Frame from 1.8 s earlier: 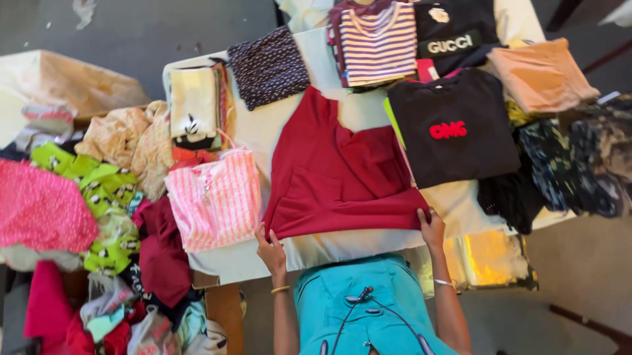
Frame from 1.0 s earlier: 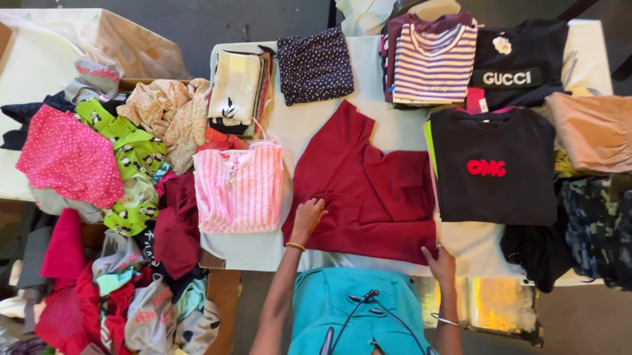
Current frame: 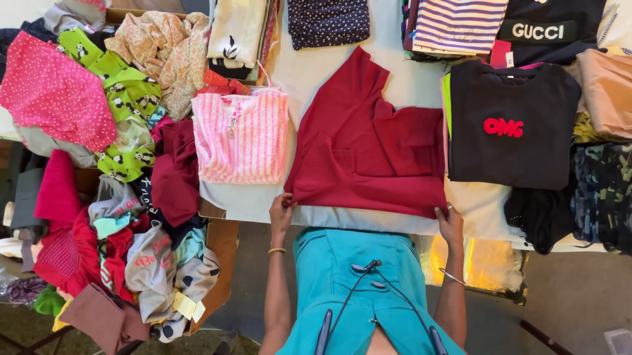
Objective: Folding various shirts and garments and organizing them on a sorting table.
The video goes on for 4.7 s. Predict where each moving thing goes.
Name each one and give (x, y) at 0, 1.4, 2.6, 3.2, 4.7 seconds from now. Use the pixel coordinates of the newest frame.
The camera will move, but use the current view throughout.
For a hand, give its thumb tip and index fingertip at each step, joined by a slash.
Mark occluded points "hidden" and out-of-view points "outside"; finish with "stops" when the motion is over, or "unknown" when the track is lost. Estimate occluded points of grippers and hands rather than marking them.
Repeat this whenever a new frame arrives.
maroon t-shirt: (367, 153) (354, 161) (368, 163) (370, 171) (357, 147)
left hand: (296, 201)/(289, 193) (358, 86)/(366, 78) (337, 81)/(333, 74) (314, 129)/(319, 126) (309, 113)/(304, 100)
right hand: (434, 206)/(437, 200) (418, 130)/(434, 127) (433, 113)/(436, 111) (426, 142)/(427, 137) (432, 125)/(435, 117)

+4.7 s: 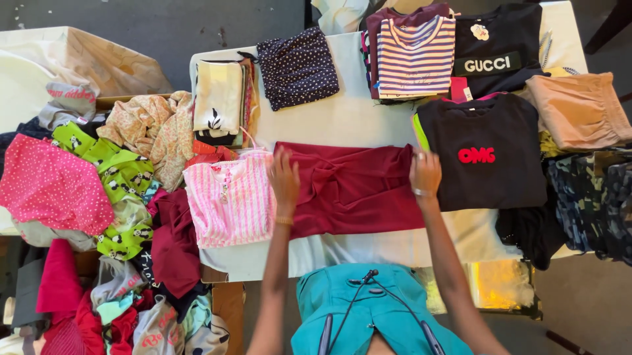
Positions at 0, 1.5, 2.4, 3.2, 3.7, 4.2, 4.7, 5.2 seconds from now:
maroon t-shirt: (346, 189) (355, 210) (350, 210) (329, 209) (324, 205) (328, 204) (330, 197) (334, 205)
left hand: (294, 164)/(287, 153) (398, 252)/(389, 244) (407, 258)/(407, 243) (328, 240)/(326, 236) (306, 233)/(280, 233) (296, 241)/(283, 232) (344, 216)/(344, 203) (360, 183)/(359, 181)
right hand: (413, 158)/(414, 151) (419, 192)/(420, 190) (436, 185)/(436, 175) (340, 159)/(341, 146) (338, 174)/(341, 164) (325, 167)/(332, 156) (357, 208)/(364, 207) (357, 211)/(363, 202)

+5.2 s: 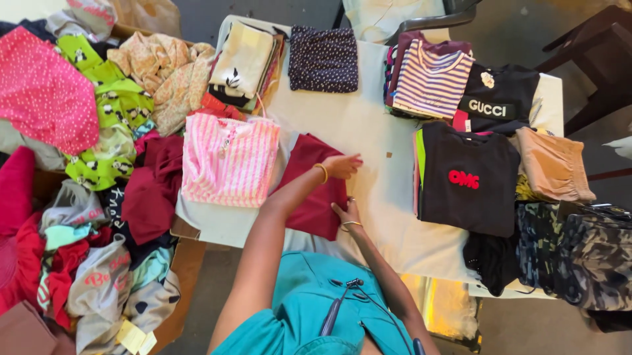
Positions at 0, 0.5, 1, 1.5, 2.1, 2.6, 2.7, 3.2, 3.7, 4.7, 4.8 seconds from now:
maroon t-shirt: (314, 187) (392, 119) (335, 175) (334, 183) (338, 184) (334, 187) (332, 187) (333, 191) (479, 205) (470, 166) (472, 166)
left hand: (346, 174)/(344, 172) (338, 116)/(340, 112) (293, 201)/(297, 196) (325, 216)/(323, 197) (313, 171)/(301, 162) (300, 155)/(287, 149) (300, 172)/(282, 163) (301, 202)/(300, 198) (442, 193)/(440, 175) (460, 169)/(437, 156) (463, 164)/(441, 149)
right hand: (335, 199)/(342, 193) (390, 160)/(394, 146) (371, 220)/(367, 213) (352, 200)/(370, 185) (381, 175)/(385, 183) (370, 190)/(384, 186) (367, 198)/(385, 196) (365, 213)/(369, 210) (534, 229)/(538, 216) (506, 182)/(517, 187) (511, 176)/(517, 180)

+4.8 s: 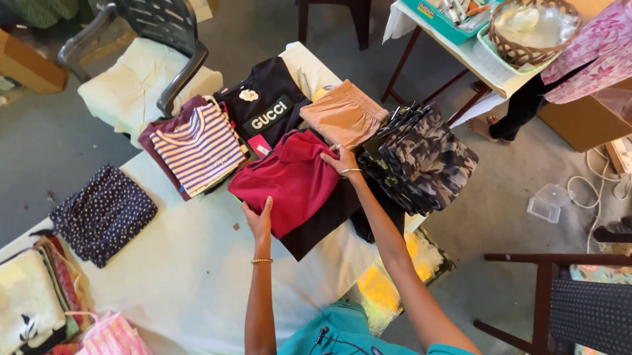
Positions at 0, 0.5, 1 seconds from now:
left hand: (270, 197)/(249, 197) (281, 233)/(264, 226) (276, 279)/(271, 270)
right hand: (322, 158)/(333, 152) (311, 169)/(315, 158) (300, 147)/(304, 129)

